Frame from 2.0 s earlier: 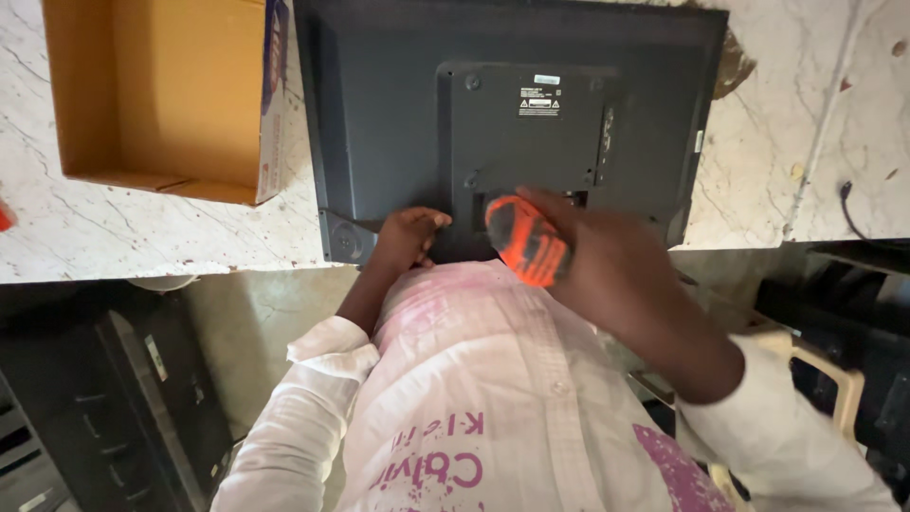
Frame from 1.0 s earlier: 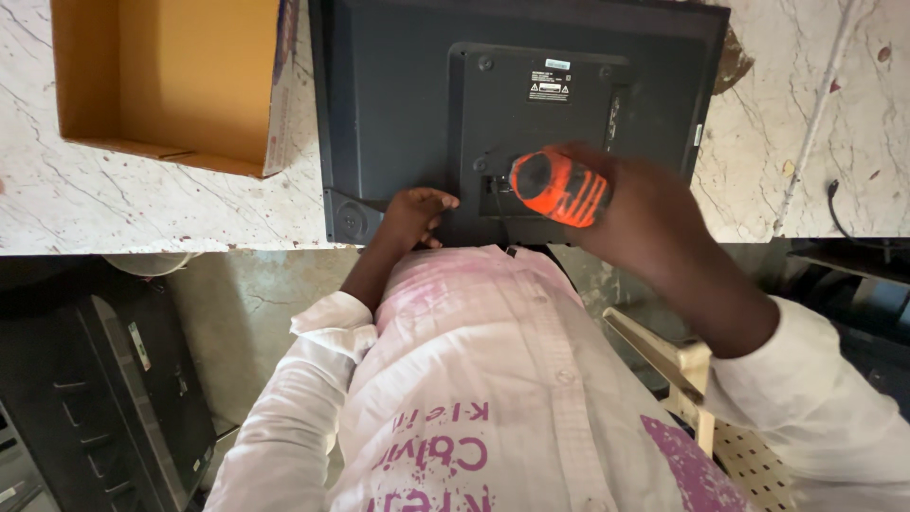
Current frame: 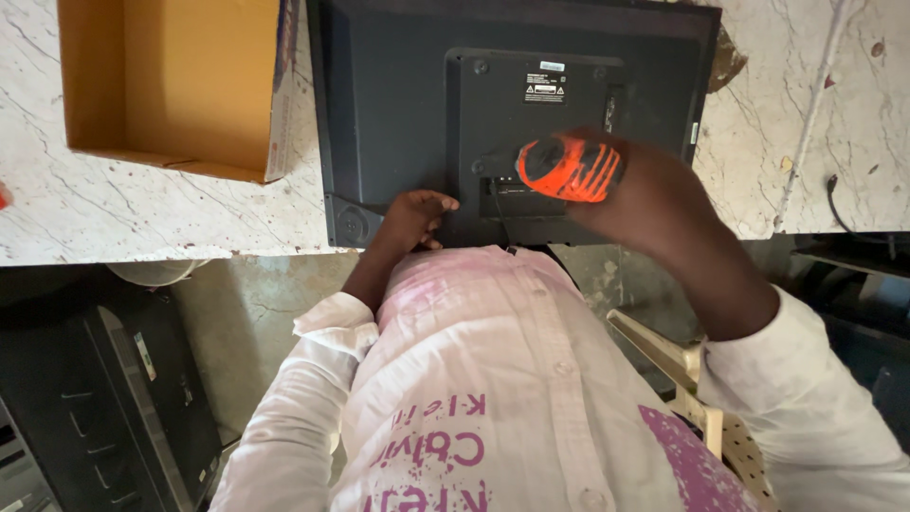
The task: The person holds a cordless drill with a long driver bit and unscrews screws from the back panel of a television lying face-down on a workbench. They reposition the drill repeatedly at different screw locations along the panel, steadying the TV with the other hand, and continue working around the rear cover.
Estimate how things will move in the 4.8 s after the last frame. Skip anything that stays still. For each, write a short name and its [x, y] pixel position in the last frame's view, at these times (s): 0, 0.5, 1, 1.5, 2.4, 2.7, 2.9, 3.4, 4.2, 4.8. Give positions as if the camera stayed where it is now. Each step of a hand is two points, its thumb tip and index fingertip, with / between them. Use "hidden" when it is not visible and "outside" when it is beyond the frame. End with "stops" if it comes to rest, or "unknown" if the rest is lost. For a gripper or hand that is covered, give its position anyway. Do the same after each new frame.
orange and black cordless drill: [569, 168] [699, 212] [680, 262] [647, 254] [538, 143] [547, 167] [562, 167] [566, 171] [689, 248] [671, 206]
left hand: [446, 202]/[454, 207] [445, 193]/[456, 194] [461, 180]/[467, 187] [431, 197]/[434, 217] [437, 199]/[432, 221] [439, 196]/[435, 220] [440, 195]/[435, 218] [441, 194]/[435, 215] [445, 180]/[459, 201] [424, 185]/[422, 209]
right hand: [569, 207]/[565, 143] [673, 250]/[667, 213] [654, 294]/[645, 262] [620, 287]/[614, 260] [543, 184]/[540, 134] [538, 188]/[535, 148] [555, 204]/[555, 142] [558, 216]/[562, 152] [661, 279]/[652, 247] [631, 228]/[634, 202]

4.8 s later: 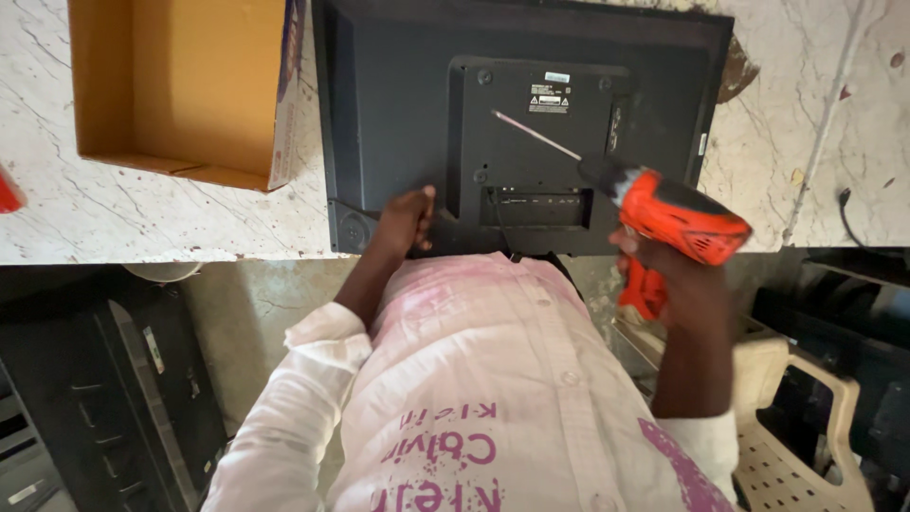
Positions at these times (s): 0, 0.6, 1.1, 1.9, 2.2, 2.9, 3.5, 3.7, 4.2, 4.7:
orange and black cordless drill: [674, 222] [635, 137] [640, 117] [554, 76] [557, 60] [566, 31] [706, 11] [756, 80] [719, 225] [769, 215]
left hand: [428, 191]/[425, 214] [424, 219]/[420, 248] [428, 246]/[415, 268] [439, 222]/[435, 246] [439, 215]/[436, 239] [440, 206]/[443, 224] [433, 206]/[435, 220] [429, 200]/[438, 210] [470, 118]/[483, 128] [436, 186]/[445, 185]
right hand: [632, 243]/[636, 217] [607, 173]/[607, 127] [609, 159]/[610, 88] [541, 112]/[532, 35] [551, 109]/[546, 49] [561, 89]/[561, 54] [665, 73]/[662, 34] [711, 130]/[702, 95] [685, 251]/[674, 213] [722, 228]/[730, 206]

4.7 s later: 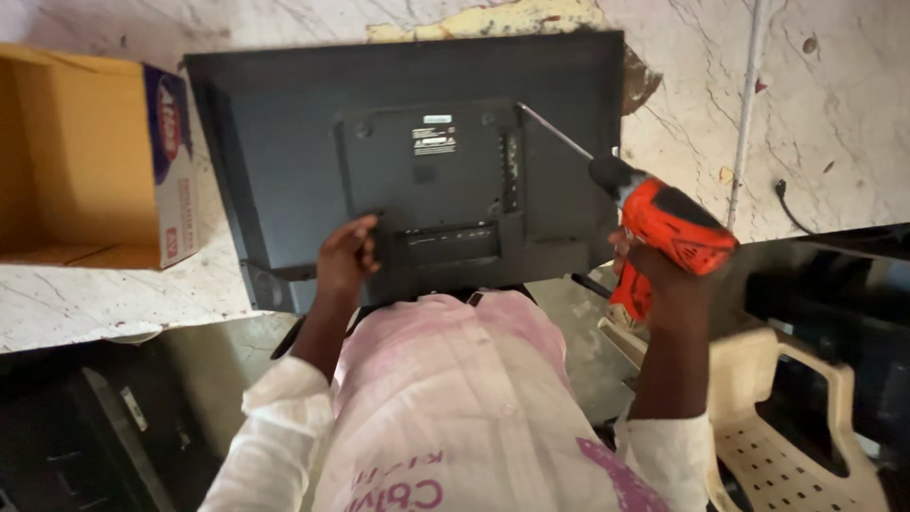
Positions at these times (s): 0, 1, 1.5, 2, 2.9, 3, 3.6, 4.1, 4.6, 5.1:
orange and black cordless drill: [668, 229] [609, 118] [566, 85] [579, 86] [601, 87] [627, 90] [718, 302] [656, 327] [630, 319] [607, 326]
left hand: [361, 228]/[373, 224] [325, 270]/[336, 272] [325, 263]/[341, 267] [329, 264]/[340, 266] [339, 261]/[348, 263] [344, 260]/[353, 264] [427, 194]/[450, 200] [440, 172]/[463, 177] [376, 186]/[389, 205] [380, 194]/[392, 201]
right hand: [625, 247]/[632, 223] [602, 154]/[602, 93] [594, 116]/[592, 75] unknown

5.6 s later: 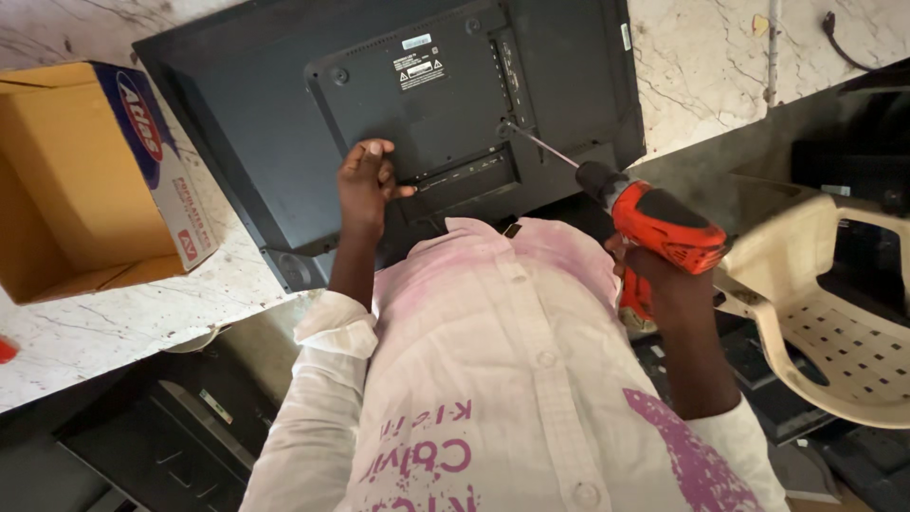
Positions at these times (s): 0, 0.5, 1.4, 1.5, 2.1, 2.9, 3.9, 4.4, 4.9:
orange and black cordless drill: [663, 228] [621, 125] [618, 104] [616, 109] [668, 139] [756, 197] [672, 148] [605, 106] [612, 110]
left hand: [375, 142]/[391, 150] [379, 139]/[394, 147] [376, 133]/[391, 140] [377, 133]/[391, 141] [369, 133]/[380, 160] [449, 140]/[476, 156] [401, 137]/[407, 162] stops
right hand: [627, 254]/[625, 229] [612, 175]/[620, 130] [614, 158]/[617, 126] [611, 161]/[612, 123] [644, 181]/[639, 149] [716, 233]/[699, 213] [651, 194]/[642, 146] [612, 157]/[598, 89] [613, 159]/[596, 86]

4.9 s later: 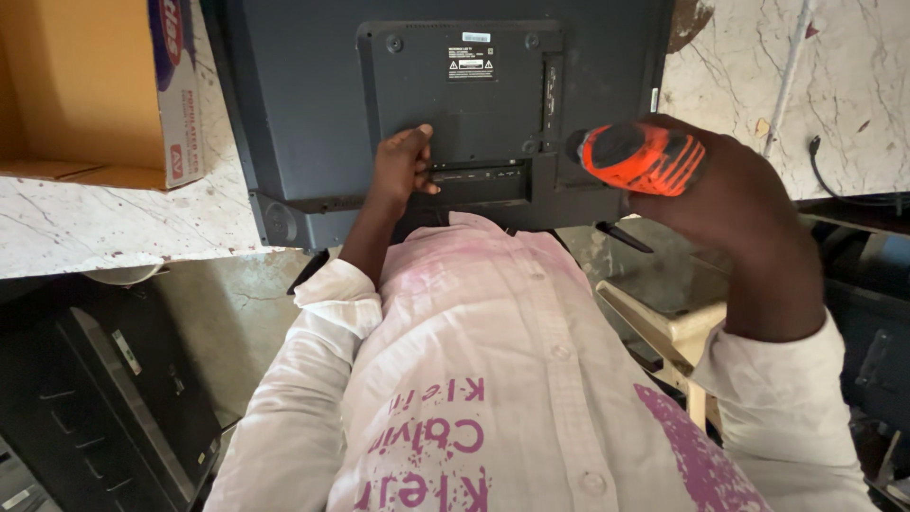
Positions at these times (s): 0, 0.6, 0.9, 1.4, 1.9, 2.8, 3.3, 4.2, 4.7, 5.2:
orange and black cordless drill: [640, 158] [644, 160] [662, 172] [662, 177] [740, 202] [675, 277] [672, 263] [627, 303] [618, 305] [648, 297]
left hand: [425, 127]/[422, 154] [426, 127]/[421, 154] [426, 126]/[422, 153] [427, 125]/[423, 153] [428, 126]/[423, 154] [466, 175]/[452, 199] [382, 178]/[380, 204] [406, 178]/[406, 200] stops
right hand: [629, 202]/[630, 133] [631, 204]/[632, 140] [638, 216]/[640, 154] [644, 222]/[647, 164] [699, 234]/[699, 210] [651, 300]/[642, 271] [650, 294]/[640, 269] [596, 307]/[609, 265] [596, 310]/[601, 280] [614, 316]/[614, 299]

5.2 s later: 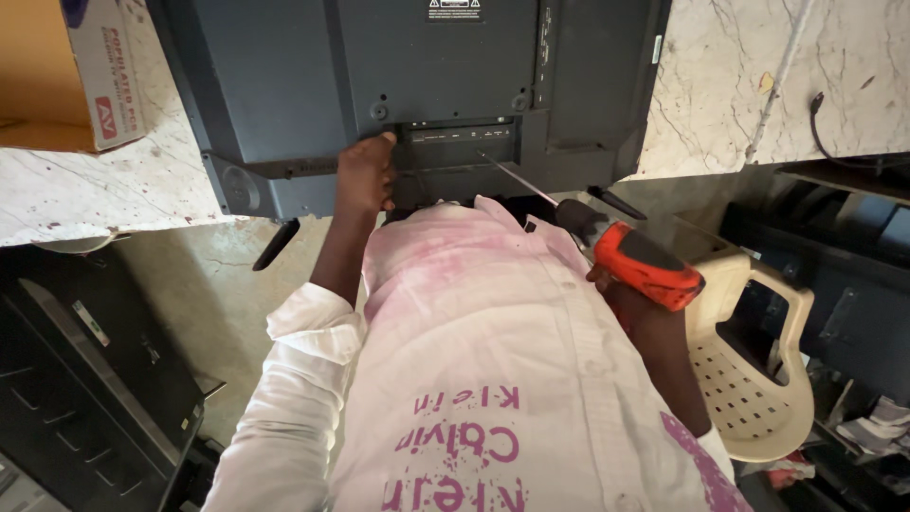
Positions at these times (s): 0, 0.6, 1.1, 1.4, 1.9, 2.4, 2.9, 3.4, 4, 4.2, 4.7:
orange and black cordless drill: [640, 266] [631, 268] [604, 271] [603, 266] [593, 267] [599, 259] [606, 262] [606, 262] [605, 259] [591, 246] [596, 239]
right hand: [604, 285]/[605, 268] [601, 285]/[604, 275] [597, 284]/[611, 244] [584, 275]/[598, 231] [576, 278]/[587, 212] [577, 268]/[592, 215] [577, 275]/[592, 224] [581, 273]/[598, 221] [579, 269]/[592, 220] [569, 258]/[578, 210] [571, 258]/[585, 198]

